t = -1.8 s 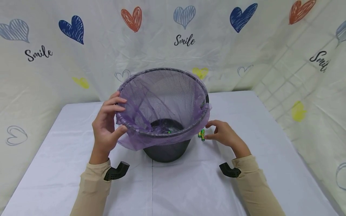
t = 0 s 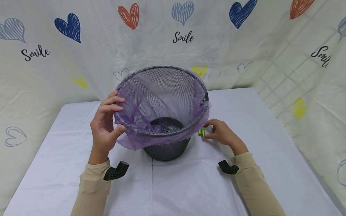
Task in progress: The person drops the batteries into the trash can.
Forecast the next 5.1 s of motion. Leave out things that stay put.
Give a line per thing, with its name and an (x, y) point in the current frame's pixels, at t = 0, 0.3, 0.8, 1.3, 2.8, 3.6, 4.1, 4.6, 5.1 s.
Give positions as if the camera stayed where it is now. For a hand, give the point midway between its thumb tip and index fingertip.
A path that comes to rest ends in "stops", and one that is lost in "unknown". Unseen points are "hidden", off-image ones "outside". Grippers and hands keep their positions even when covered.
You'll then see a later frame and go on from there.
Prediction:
green and yellow battery: (204, 132) (204, 130) (206, 127) (209, 121) (215, 111) (217, 107) (215, 104) (216, 99) (214, 98)
right hand: (208, 133) (209, 131) (210, 126) (214, 122) (222, 113) (223, 109) (222, 106) (223, 101) (221, 100)

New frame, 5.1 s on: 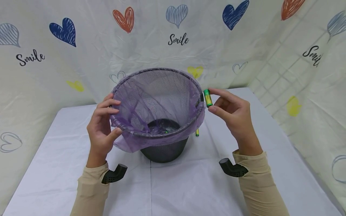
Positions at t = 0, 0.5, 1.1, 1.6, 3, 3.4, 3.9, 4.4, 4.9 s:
green and yellow battery: (208, 98) (203, 99) (165, 131) stops
right hand: (216, 100) (212, 100) (214, 101) (216, 103) (216, 116) (214, 118) (215, 118) (209, 125) (206, 128)

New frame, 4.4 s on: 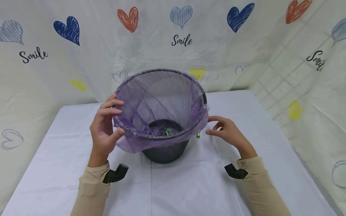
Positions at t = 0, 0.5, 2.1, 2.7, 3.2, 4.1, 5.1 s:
green and yellow battery: (198, 135) (198, 135) (198, 136) (199, 136) (201, 133) (202, 132) (205, 128)
right hand: (211, 126) (208, 130) (203, 135) (204, 134) (207, 132) (208, 130) (211, 126)

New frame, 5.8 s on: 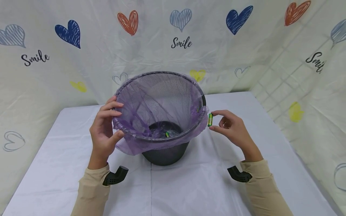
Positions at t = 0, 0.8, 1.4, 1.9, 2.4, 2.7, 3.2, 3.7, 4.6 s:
green and yellow battery: (210, 120) (212, 118) (214, 113) (213, 109) (212, 106) (208, 104) (203, 102) (200, 105) hidden
right hand: (216, 121) (219, 119) (221, 115) (221, 111) (220, 108) (217, 107) (211, 104) (207, 106) (207, 108)

